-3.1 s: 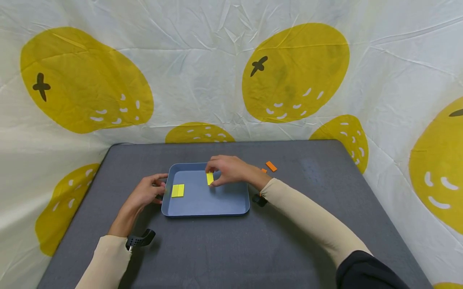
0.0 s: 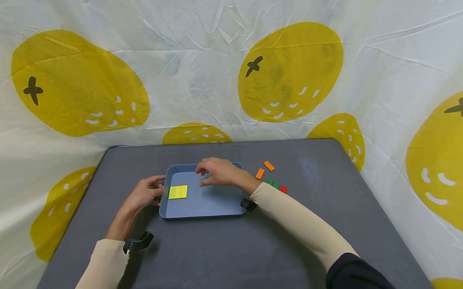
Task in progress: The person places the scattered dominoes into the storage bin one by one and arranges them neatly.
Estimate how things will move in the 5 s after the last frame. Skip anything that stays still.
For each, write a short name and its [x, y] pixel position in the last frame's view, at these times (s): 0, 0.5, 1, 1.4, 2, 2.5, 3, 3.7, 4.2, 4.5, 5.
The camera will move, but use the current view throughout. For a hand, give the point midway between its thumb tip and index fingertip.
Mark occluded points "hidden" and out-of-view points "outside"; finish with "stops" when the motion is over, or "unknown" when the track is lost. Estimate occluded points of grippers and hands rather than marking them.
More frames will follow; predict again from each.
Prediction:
orange domino: [260, 190] [260, 190] [260, 190] [260, 190] [260, 190] [260, 191] [258, 188] [250, 182] [240, 178] [233, 177] [221, 178]
right hand: [202, 181] [222, 172] [244, 172] [255, 180] [265, 191] [265, 193] [263, 190] [254, 184] [245, 181] [238, 180] [226, 180]

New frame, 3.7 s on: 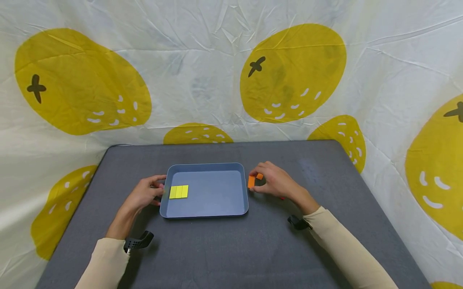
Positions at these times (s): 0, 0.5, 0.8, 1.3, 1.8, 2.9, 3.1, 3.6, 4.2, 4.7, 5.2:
orange domino: [251, 182] [242, 179] [235, 177] [223, 178] [209, 181] [192, 188] stops
right hand: [255, 184] [246, 182] [239, 180] [227, 180] [212, 184] [196, 191] [195, 192] [194, 193] [201, 187] [213, 182] [232, 177]

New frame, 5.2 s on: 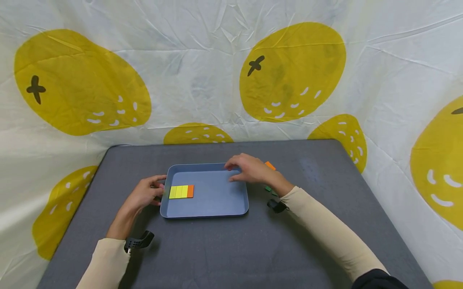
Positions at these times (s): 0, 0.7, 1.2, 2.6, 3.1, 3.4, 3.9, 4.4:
orange domino: [271, 165] [271, 165] [271, 165] [270, 167] [269, 167] [266, 168] [258, 167] [251, 168]
right hand: [232, 176] [259, 168] [271, 167] [274, 167] [273, 168] [271, 168] [263, 169] [255, 171]

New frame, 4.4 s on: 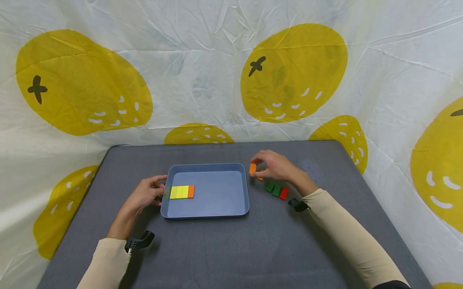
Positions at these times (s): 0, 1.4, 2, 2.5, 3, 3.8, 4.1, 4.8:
orange domino: [252, 169] [223, 177] [207, 184] [201, 188] [199, 189] stops
right hand: [256, 171] [226, 180] [211, 187] [205, 190] [202, 191] [199, 187] [206, 184] [227, 172]

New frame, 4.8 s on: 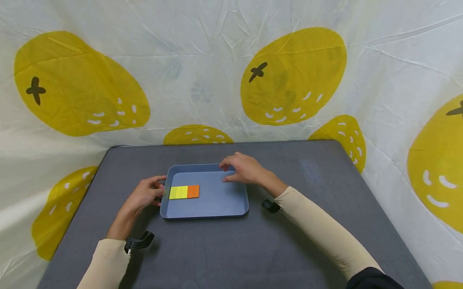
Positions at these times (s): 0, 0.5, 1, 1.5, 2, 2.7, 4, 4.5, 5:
orange domino: [261, 175] [261, 175] [261, 175] [261, 174] [261, 174] [260, 174] [253, 170] [248, 168] [240, 170]
right hand: [226, 176] [246, 173] [261, 174] [266, 175] [266, 176] [266, 176] [258, 172] [253, 170] [245, 173]

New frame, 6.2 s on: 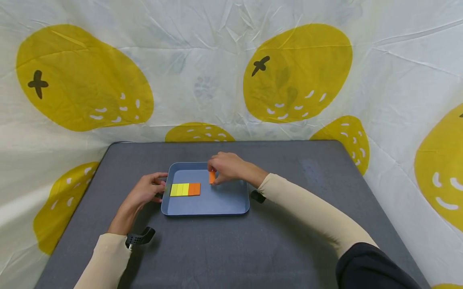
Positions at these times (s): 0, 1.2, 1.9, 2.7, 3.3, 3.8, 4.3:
orange domino: [212, 177] [202, 188] stops
right hand: [216, 180] [207, 189] [209, 187] [226, 181] [245, 178] [260, 179] [271, 184]

